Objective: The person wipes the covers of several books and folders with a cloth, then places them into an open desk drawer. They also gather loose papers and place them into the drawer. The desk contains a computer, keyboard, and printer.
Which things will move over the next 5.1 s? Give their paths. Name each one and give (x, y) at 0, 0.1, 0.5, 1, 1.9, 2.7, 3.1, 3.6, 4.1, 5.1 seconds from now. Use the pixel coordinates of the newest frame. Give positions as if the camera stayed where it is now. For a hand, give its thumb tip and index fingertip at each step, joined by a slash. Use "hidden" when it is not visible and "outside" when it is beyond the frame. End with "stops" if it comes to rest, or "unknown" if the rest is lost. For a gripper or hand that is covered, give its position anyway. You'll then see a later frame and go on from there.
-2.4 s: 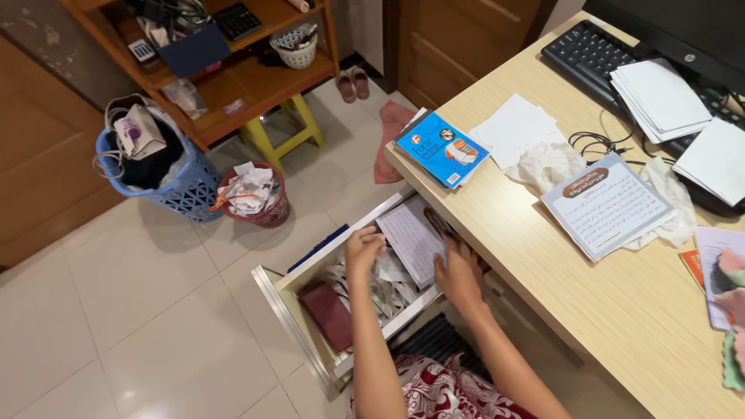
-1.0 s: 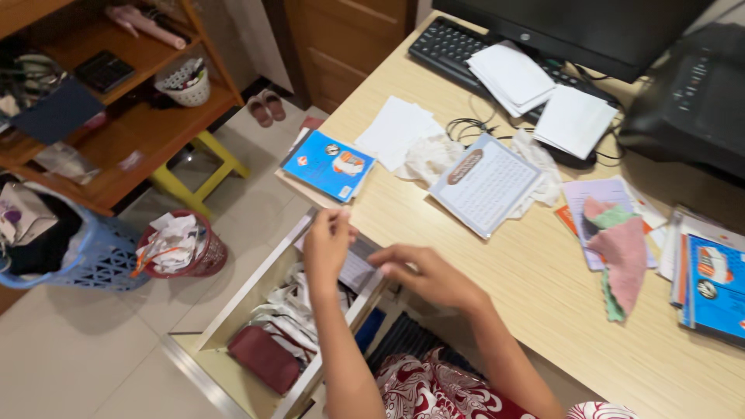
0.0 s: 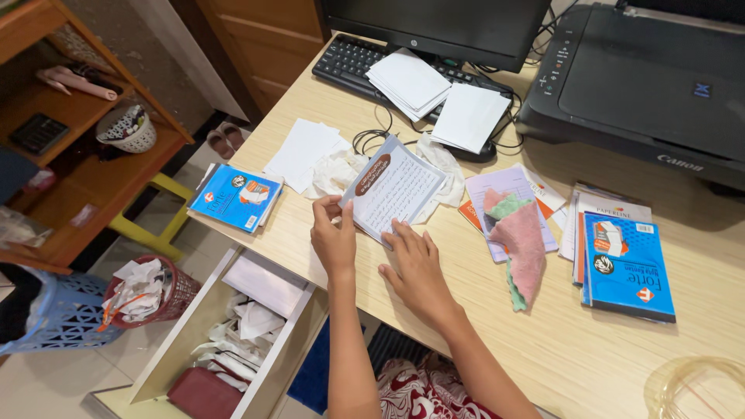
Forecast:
blue-bordered card with Arabic text: (392, 190) (390, 189) (381, 197) (418, 213) (466, 248) (495, 222) (464, 235) (328, 260) (259, 292) (273, 268)
pink and green cloth: (517, 242) (517, 242) (513, 215) (553, 225) (510, 230) (466, 233) (535, 205) (536, 222) stops
left hand: (348, 203)/(338, 201) (342, 201)/(333, 196) (330, 204)/(324, 204) (360, 202)/(361, 199) (423, 235)/(426, 218) (459, 261)/(465, 262) (436, 249)/(443, 256) (271, 240)/(269, 231) (217, 308)/(216, 301) (230, 273)/(235, 282)
right hand: (381, 269)/(385, 235) (383, 263)/(388, 229) (489, 237)/(509, 206) (547, 235)/(568, 216) (526, 259)/(515, 213) (482, 258)/(455, 235) (537, 233)/(526, 206) (365, 254)/(370, 224) (273, 287)/(268, 277) (262, 303)/(286, 255)

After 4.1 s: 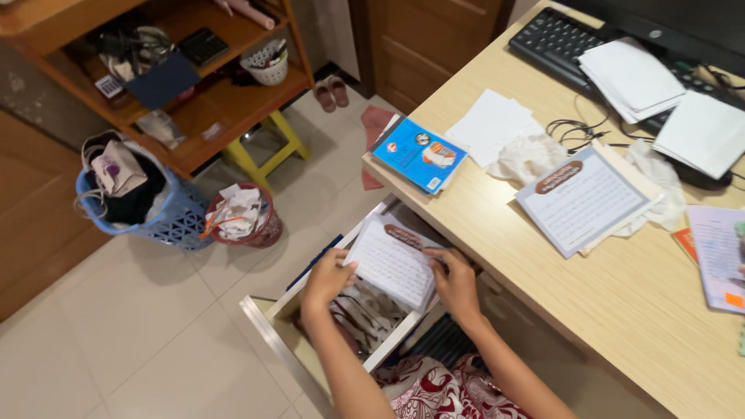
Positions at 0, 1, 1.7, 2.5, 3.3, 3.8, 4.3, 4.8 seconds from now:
blue-bordered card with Arabic text: (396, 260) (408, 239) (406, 237) (408, 246) stops
blue-bordered card with Arabic text: (584, 200) (584, 200) (584, 200) (583, 196) (619, 192) (699, 255) (704, 260) (722, 257)
pink and green cloth: (740, 250) (740, 250) (740, 250) (740, 250) (740, 250) outside (656, 259) outside
left hand: (356, 263)/(352, 255) (371, 232)/(371, 241) (387, 241)/(380, 230) (491, 229)/(483, 209) (607, 244)/(599, 219) (676, 295)/(661, 253) (651, 298)/(641, 259) (669, 294)/(659, 248)
right hand: (430, 261)/(427, 250) (399, 271)/(436, 232) (401, 266)/(433, 240) (534, 240)/(575, 205) (705, 267)/outside outside (678, 290)/(677, 254) outside

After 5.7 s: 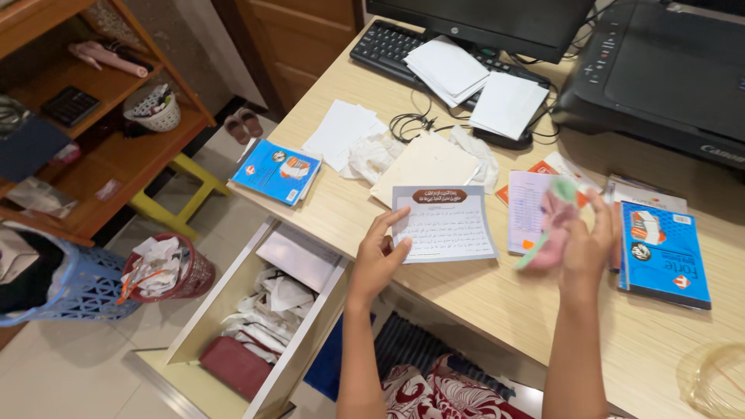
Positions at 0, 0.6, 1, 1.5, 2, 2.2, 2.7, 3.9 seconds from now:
blue-bordered card with Arabic text: (442, 223) (307, 257) (285, 265) (301, 247) (292, 250) (294, 248) (301, 249) hidden
pink and green cloth: (553, 227) (529, 250) (529, 250) (529, 250) (529, 250) (529, 250) (529, 250) (589, 207)
cream card with colorful cartoon front: (424, 168) (424, 168) (424, 168) (424, 168) (424, 168) (424, 168) (424, 168) (493, 207)
left hand: (410, 242)/(409, 208) (254, 279)/(240, 244) (244, 276)/(234, 269) (282, 258)/(280, 253) (279, 260)/(267, 248) (280, 262)/(273, 252) (276, 252)/(273, 253) (465, 237)/(466, 233)
right hand: (579, 216)/(585, 182) (338, 269)/(331, 253) (296, 291)/(294, 272) (302, 276)/(319, 236) (310, 282)/(317, 245) (313, 280)/(316, 249) (336, 284)/(324, 266) (548, 228)/(578, 203)

